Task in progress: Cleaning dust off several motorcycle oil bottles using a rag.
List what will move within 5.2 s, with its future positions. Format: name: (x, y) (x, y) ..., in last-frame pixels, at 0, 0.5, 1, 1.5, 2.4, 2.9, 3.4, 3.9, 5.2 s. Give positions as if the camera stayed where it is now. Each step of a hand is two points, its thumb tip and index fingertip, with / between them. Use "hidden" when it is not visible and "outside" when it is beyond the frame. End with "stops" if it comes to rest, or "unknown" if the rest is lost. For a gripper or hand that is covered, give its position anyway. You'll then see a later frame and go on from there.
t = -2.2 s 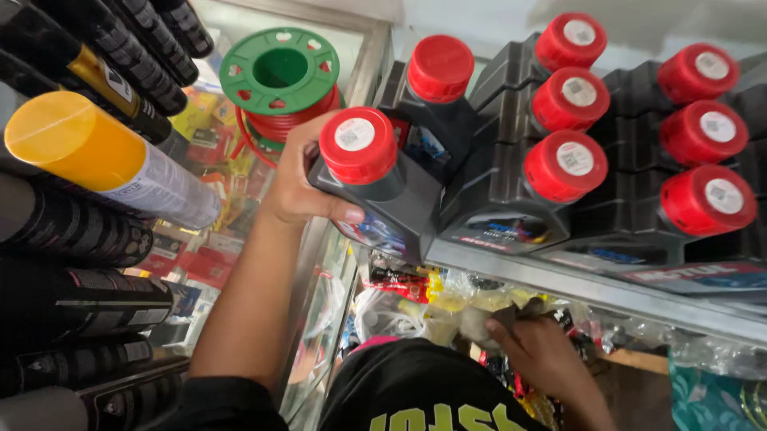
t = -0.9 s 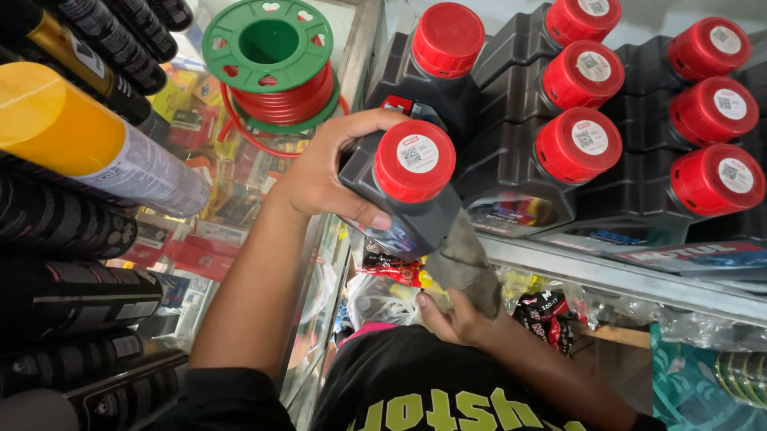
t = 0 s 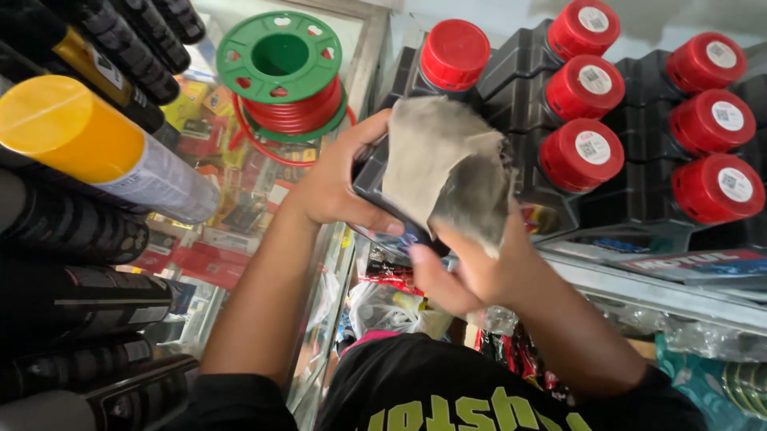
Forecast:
black oil bottle with QR sticker on red cap: (381, 192) (415, 204) (375, 182) (384, 174) (402, 237) (408, 192) (414, 189) (410, 183) (413, 190)
grey-beige rag: (443, 168) (550, 210) (433, 146) (425, 120) (380, 183) (428, 233) (425, 233) (436, 227) (419, 269)
left hand: (397, 239)/(418, 141) (393, 229)/(420, 139) (395, 228)/(427, 139) (391, 223)/(422, 144) (402, 207)/(416, 145) (404, 233)/(415, 144) (409, 237)/(422, 151) (408, 235)/(418, 152) (399, 236)/(413, 152)
right hand: (420, 252)/(407, 204) (476, 258)/(458, 226) (412, 189)/(412, 152) (395, 161)/(415, 108) (390, 171)/(383, 143) (433, 253)/(446, 201) (412, 260)/(447, 202) (402, 258)/(456, 199) (394, 290)/(432, 253)

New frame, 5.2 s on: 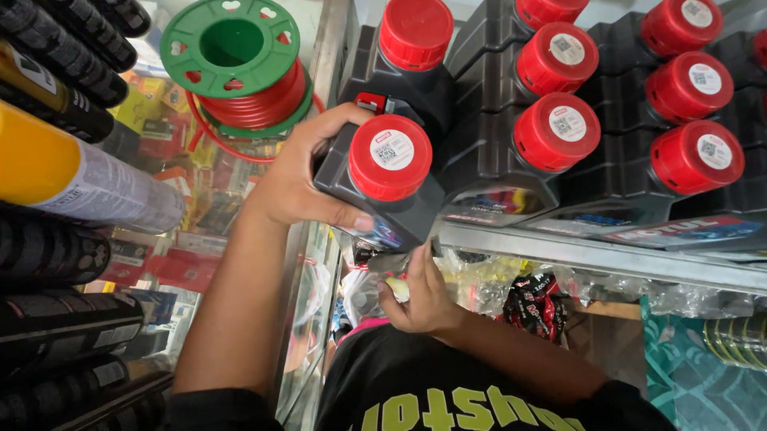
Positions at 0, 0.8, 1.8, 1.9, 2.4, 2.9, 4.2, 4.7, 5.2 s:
black oil bottle with QR sticker on red cap: (383, 186) (384, 184) (369, 180) (365, 182) (364, 178) (355, 217) (375, 214) stops
grey-beige rag: (401, 261) (403, 258) (375, 234) (385, 239) (405, 219) (407, 243) (426, 252) (424, 248) (431, 221)
left hand: (373, 237)/(380, 144) (372, 235)/(378, 145) (374, 210)/(339, 152) (374, 215)/(349, 149) (373, 219)/(351, 156) (327, 272)/(360, 180) (407, 237)/(401, 159) stops
right hand: (378, 285)/(413, 245) (373, 288)/(390, 254) (347, 271)/(333, 240) (339, 272)/(317, 248) (368, 255)/(405, 211) (372, 259)/(422, 203) (411, 239)/(405, 219) (425, 230)/(407, 200) (418, 243)/(406, 217)

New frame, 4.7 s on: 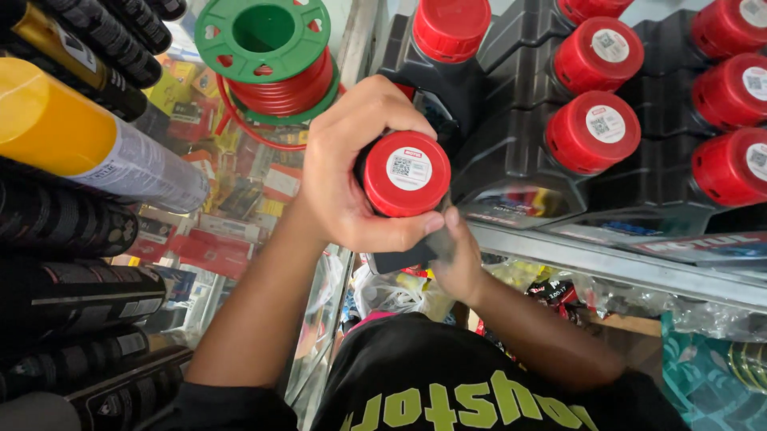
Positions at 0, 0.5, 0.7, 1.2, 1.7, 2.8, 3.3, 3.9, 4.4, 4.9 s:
black oil bottle with QR sticker on red cap: (403, 198) (399, 195) (398, 192) (400, 194) (400, 192) (392, 184) (360, 185) (363, 190) (374, 197) (371, 189)
grey-beige rag: (441, 239) (449, 213) (444, 234) (441, 187) (442, 204) (421, 200) (405, 210) (410, 213) (421, 214) (411, 208)
left hand: (435, 218)/(427, 150) (432, 217)/(425, 145) (431, 217)/(423, 142) (435, 213)/(416, 139) (431, 213)/(416, 140) (401, 201)/(408, 141) (384, 199)/(399, 152) (387, 198)/(399, 154) (389, 204)/(405, 162) (394, 196)/(407, 155)
right hand: (443, 221)/(426, 191) (435, 233)/(425, 207) (443, 240)/(421, 214) (457, 198)/(413, 174) (464, 229)/(420, 171) (428, 202)/(402, 173) (417, 242)/(393, 163) (423, 243)/(407, 194) (435, 193)/(406, 164) (411, 222)/(399, 149)

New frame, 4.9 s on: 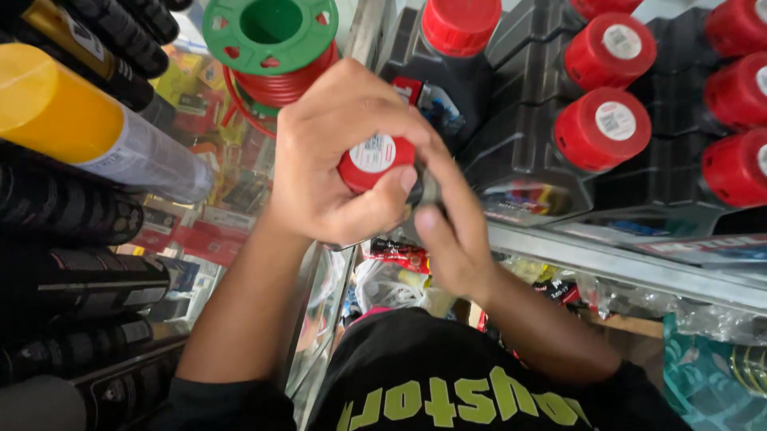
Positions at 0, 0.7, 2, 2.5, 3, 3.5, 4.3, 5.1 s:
black oil bottle with QR sticker on red cap: (383, 174) (388, 160) (422, 184) (384, 217) (413, 203) (401, 185) (428, 183) (414, 172)
grey-beige rag: (422, 198) (432, 201) (609, 236) (468, 240) (478, 192) (478, 242) (464, 173) (471, 172)
left hand: (407, 182)/(423, 140) (419, 184)/(409, 120) (275, 142)/(313, 70) (321, 232)/(372, 128) (393, 248)/(400, 141) (351, 188)/(331, 98) (491, 216)/(417, 141) (429, 201)/(439, 112)
right hand: (421, 212)/(412, 137) (375, 262)/(404, 213) (592, 326)/(663, 236) (442, 362)/(459, 232) (451, 282)/(491, 206) (399, 296)/(422, 270) (376, 248)/(415, 210) (416, 249)/(464, 180)

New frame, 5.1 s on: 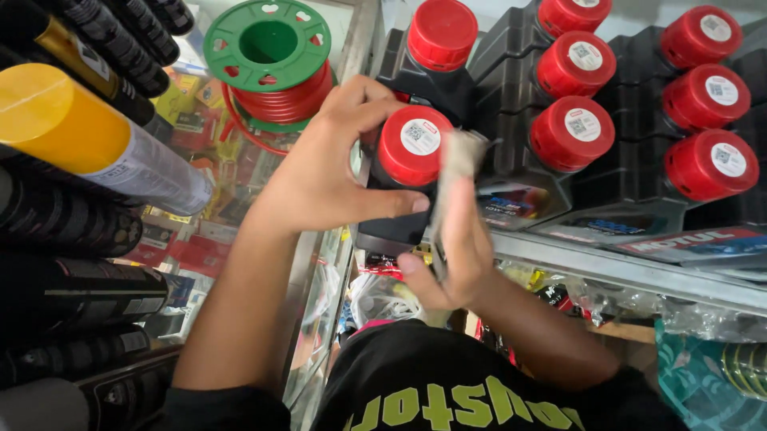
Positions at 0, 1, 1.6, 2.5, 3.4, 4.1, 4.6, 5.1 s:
black oil bottle with QR sticker on red cap: (401, 180) (392, 188) (396, 190) (401, 188) (398, 264) (355, 191) (347, 271) (255, 148)
grey-beige rag: (455, 180) (399, 135) (434, 177) (446, 198) (493, 265) (449, 255) (425, 257) (412, 273)
left hand: (416, 207)/(422, 124) (420, 209)/(417, 130) (384, 187)/(414, 130) (445, 205)/(422, 136) (417, 337)/(386, 196) (361, 225)/(335, 101) (365, 320)/(380, 201) (266, 99)/(216, 52)
right hand: (407, 254)/(449, 187) (421, 175)/(406, 122) (404, 231)/(411, 195) (404, 259)/(437, 205) (520, 232)/(423, 217) (505, 238)/(416, 211) (440, 228)/(396, 239) (435, 268)/(429, 257)

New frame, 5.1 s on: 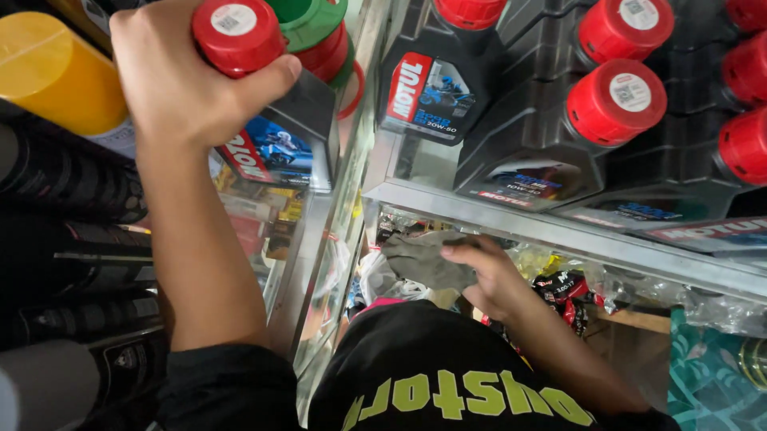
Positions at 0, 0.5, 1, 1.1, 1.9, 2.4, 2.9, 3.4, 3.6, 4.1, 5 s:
black oil bottle with QR sticker on red cap: (278, 120) (262, 93) (273, 86) stops
black oil bottle with plain red cap: (443, 74) (443, 74) (443, 74) (443, 74) (507, 130) (582, 286) (563, 274) (558, 262) (549, 258) (478, 177) (444, 178)
grey-beige rag: (429, 259) (430, 256) (459, 275) (465, 278) (710, 281) (607, 232) (606, 288) (606, 255) (602, 267) (551, 172) (512, 140)
left hand: (292, 65)/(241, 10) (267, 42)/outside (426, 86)/(409, 8) (438, 110)/outside (484, 194)/(485, 73) (549, 322)/(579, 231) (515, 318)/(548, 234) (511, 307)/(544, 218) (499, 289)/(544, 214) (455, 225)/(491, 138) (449, 208)/(471, 118)
right hand: (454, 255)/(447, 243) (456, 249)/(445, 246) (492, 265)/(456, 250) (508, 277)/(478, 264) (651, 323)/(701, 319) (618, 289)/(615, 257) (620, 327)/(614, 255) (601, 262)/(596, 231) (584, 276)/(603, 227) (605, 192)/(585, 142) (507, 154)/(527, 113)

